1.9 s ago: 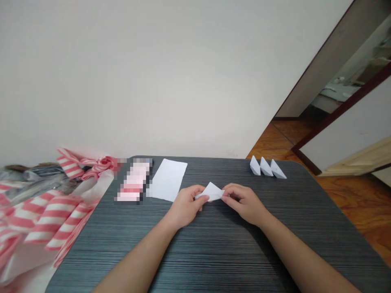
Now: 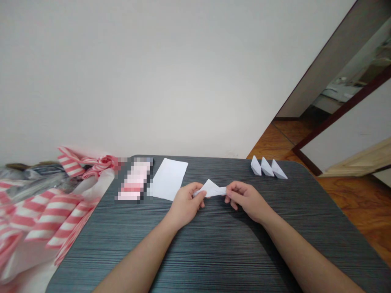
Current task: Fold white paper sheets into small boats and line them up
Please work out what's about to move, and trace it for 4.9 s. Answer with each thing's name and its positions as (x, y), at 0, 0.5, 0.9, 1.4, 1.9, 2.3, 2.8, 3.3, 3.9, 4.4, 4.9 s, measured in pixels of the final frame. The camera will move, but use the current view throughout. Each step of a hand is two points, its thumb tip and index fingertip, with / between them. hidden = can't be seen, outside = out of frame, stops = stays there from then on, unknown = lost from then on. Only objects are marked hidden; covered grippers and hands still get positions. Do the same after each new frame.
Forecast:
left hand: (206, 192)/(208, 193) (207, 193)/(209, 193) (207, 192)/(209, 193) (212, 197)/(212, 194) (212, 198)/(214, 202) (213, 200)/(214, 206) (211, 195)/(212, 204) (216, 201)/(215, 200) (213, 198)/(214, 203) (209, 191)/(210, 199) (212, 198)/(213, 197)
right hand: (227, 192)/(228, 196) (226, 192)/(226, 190) (226, 193)/(221, 187) (223, 195)/(221, 198) (220, 200)/(217, 205) (219, 203)/(219, 207) (222, 198)/(223, 204) (222, 198)/(223, 205) (221, 199)/(221, 206) (222, 195)/(222, 202) (221, 199)/(221, 206)

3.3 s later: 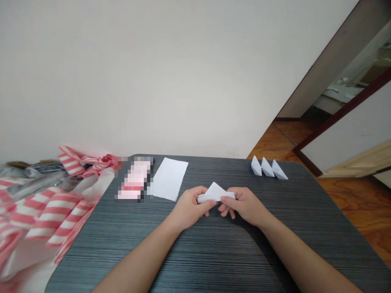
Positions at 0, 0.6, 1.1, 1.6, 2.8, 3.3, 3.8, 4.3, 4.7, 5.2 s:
left hand: (215, 201)/(215, 201) (213, 198)/(213, 203) (209, 191)/(210, 199) (212, 198)/(212, 197) stops
right hand: (221, 198)/(223, 206) (220, 199)/(221, 206) (222, 196)/(222, 202) (221, 199)/(221, 206) (221, 198)/(218, 192) (222, 197)/(219, 192) (221, 200)/(218, 196) (223, 196)/(220, 194) (223, 196)/(220, 197) (222, 196)/(223, 202)

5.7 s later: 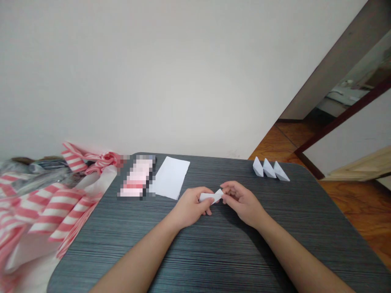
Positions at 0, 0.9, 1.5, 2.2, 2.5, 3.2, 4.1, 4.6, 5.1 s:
folded white paper: (211, 197) (209, 198) (210, 200) (209, 200) (211, 203) (210, 202) (208, 204) (223, 205) (218, 195)
left hand: (214, 199)/(217, 200) (213, 199)/(215, 196) (214, 201)/(215, 200) (217, 201)/(217, 205) (214, 200)/(217, 205) (214, 200)/(216, 203) (204, 184)/(212, 194) (216, 203)/(217, 207) (211, 201)/(216, 198)
right hand: (224, 196)/(221, 190) (226, 201)/(218, 202) (224, 200)/(220, 203) (219, 205)/(217, 200) (223, 196)/(218, 203) (221, 202)/(222, 210) (224, 199)/(227, 208) (220, 205)/(222, 213) (227, 193)/(223, 186)

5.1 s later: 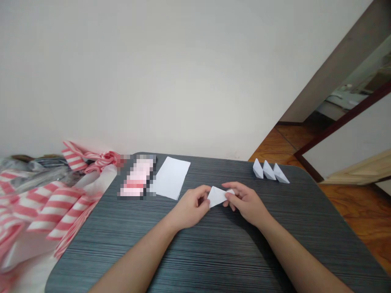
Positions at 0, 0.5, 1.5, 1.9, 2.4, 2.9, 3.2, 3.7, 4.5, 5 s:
folded white paper: (218, 196) (215, 195) (212, 198) (209, 194) (211, 196) (211, 196) (211, 197) (211, 198) (209, 200) (208, 206)
left hand: (211, 202)/(216, 199) (211, 198)/(213, 195) (215, 202)/(214, 209) (212, 195)/(211, 203) (213, 197)/(213, 206) (214, 199)/(217, 196) (213, 199)/(215, 198) (215, 200)/(216, 196) (213, 198)/(216, 203) (217, 202)/(218, 207)
right hand: (227, 194)/(223, 187) (226, 197)/(227, 195) (223, 200)/(223, 203) (226, 199)/(218, 193) (223, 198)/(219, 200) (223, 196)/(224, 202) (222, 199)/(219, 189) (221, 200)/(223, 206) (224, 202)/(218, 207) (222, 207)/(216, 211)

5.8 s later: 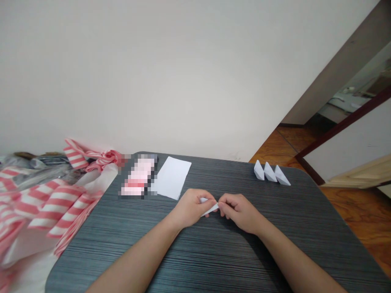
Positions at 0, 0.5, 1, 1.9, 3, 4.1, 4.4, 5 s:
folded white paper: (210, 205) (212, 201) (213, 201) (220, 203) (220, 202) (216, 195) stops
left hand: (215, 201)/(218, 208) (213, 195)/(215, 200) (214, 195)/(214, 192) (221, 204)/(221, 198) (222, 209)/(225, 197) (220, 201)/(218, 193) (220, 203)/(218, 200) (219, 203)/(218, 200)
right hand: (220, 204)/(222, 215) (226, 198)/(228, 209) (229, 199)/(231, 207) (221, 203)/(219, 197) (223, 204)/(217, 190) (228, 203)/(218, 187) (225, 198)/(224, 207) (225, 197)/(229, 209)

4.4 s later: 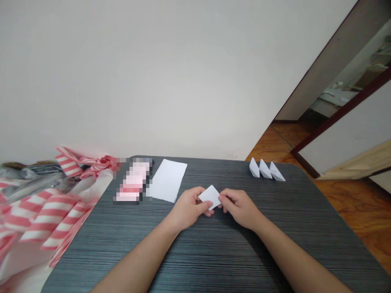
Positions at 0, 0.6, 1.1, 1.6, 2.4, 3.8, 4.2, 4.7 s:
folded white paper: (210, 197) (211, 197) (213, 201) (216, 205) (215, 202) stops
left hand: (215, 203)/(213, 200) (215, 203)/(214, 200) (215, 206)/(215, 207) (216, 210)/(216, 212) (212, 195)/(215, 208) (213, 198)/(212, 207) (217, 204)/(217, 206) (212, 196)/(214, 205)

